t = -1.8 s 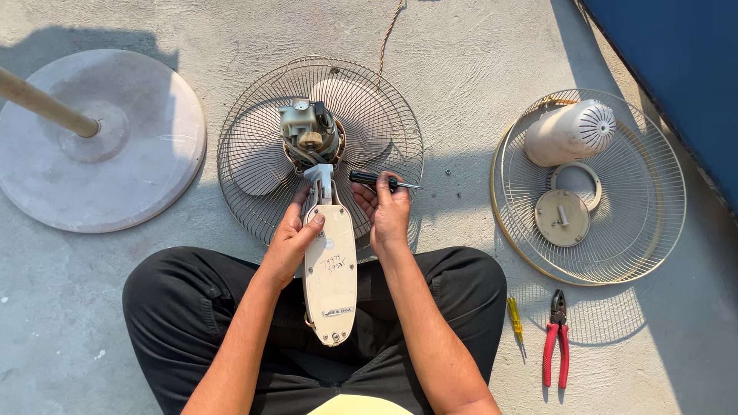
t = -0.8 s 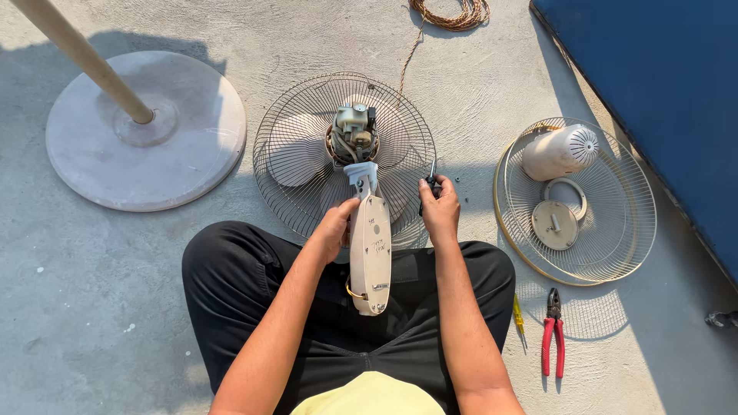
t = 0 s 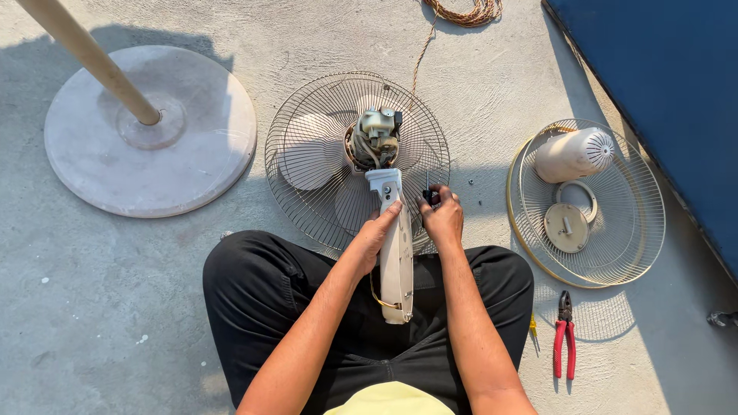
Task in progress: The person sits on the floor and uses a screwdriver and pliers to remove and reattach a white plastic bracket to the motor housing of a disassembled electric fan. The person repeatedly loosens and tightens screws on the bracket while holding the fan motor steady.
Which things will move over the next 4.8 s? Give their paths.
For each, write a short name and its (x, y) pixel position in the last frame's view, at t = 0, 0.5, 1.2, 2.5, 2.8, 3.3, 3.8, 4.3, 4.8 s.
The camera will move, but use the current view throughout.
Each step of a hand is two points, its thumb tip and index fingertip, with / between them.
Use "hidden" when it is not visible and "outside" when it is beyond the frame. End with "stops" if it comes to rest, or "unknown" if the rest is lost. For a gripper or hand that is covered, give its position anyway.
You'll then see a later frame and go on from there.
fan head with motor, grille and cream control housing: (379, 174) (383, 179) (404, 203) (378, 171) (381, 158) (383, 157) (388, 158) (392, 159) (384, 171)
black-handled screwdriver: (431, 197) (455, 212) (442, 240) (416, 208) (412, 194) (439, 185) (435, 183) (436, 180) (507, 185)
left hand: (397, 204)/(406, 222) (390, 205)/(381, 189) (411, 218)/(405, 217) (404, 219)/(372, 187) (397, 201)/(373, 172) (387, 197)/(367, 177) (388, 194)/(364, 179) (397, 197)/(377, 176) (399, 217)/(370, 184)
right hand: (420, 200)/(433, 189) (450, 203)/(450, 197) (427, 237)/(430, 238) (428, 200)/(421, 207) (432, 190)/(425, 194) (447, 185)/(438, 185) (442, 182)/(442, 181) (437, 179)/(436, 177) (496, 184)/(506, 175)

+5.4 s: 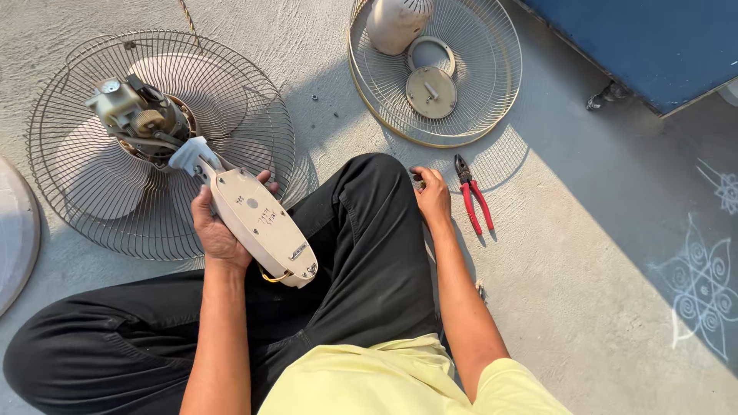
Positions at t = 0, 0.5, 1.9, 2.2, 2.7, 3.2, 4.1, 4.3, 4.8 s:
fan head with motor, grille and cream control housing: (187, 152) (199, 154) (182, 171) (189, 157) (186, 162) (186, 166) (191, 168) stops
red-handled pliers: (472, 191) (478, 186) (79, 225) (99, 221) (118, 216) (122, 211) (131, 210) (132, 213) (130, 220)
left hand: (202, 191)/(244, 176) (214, 185)/(251, 181) (110, 238)/(100, 213) (121, 221)/(120, 201) (134, 226)/(131, 179) (138, 222)/(135, 174) (158, 205)/(150, 190) (160, 205)/(150, 197) (153, 224)/(156, 211)
right hand: (409, 184)/(416, 174) (470, 203)/(486, 190) (231, 157)/(221, 148) (216, 147)/(200, 132) (210, 157)/(192, 148) (213, 161)/(197, 154) (213, 162)/(201, 155) (206, 154)/(201, 151) (200, 159)/(203, 158)

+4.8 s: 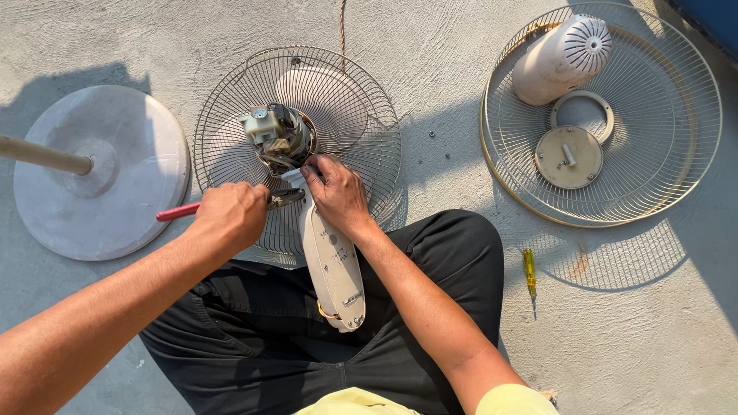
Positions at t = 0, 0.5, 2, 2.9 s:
red-handled pliers: (234, 205) (167, 211) (248, 231) (275, 263)
left hand: (249, 215)/(257, 202) (193, 209)/(196, 201) (270, 247)/(246, 205) (282, 298)/(306, 299)
right hand: (304, 169)/(308, 166) (309, 165)/(313, 163) (273, 232)/(273, 224) (283, 240)/(265, 252)

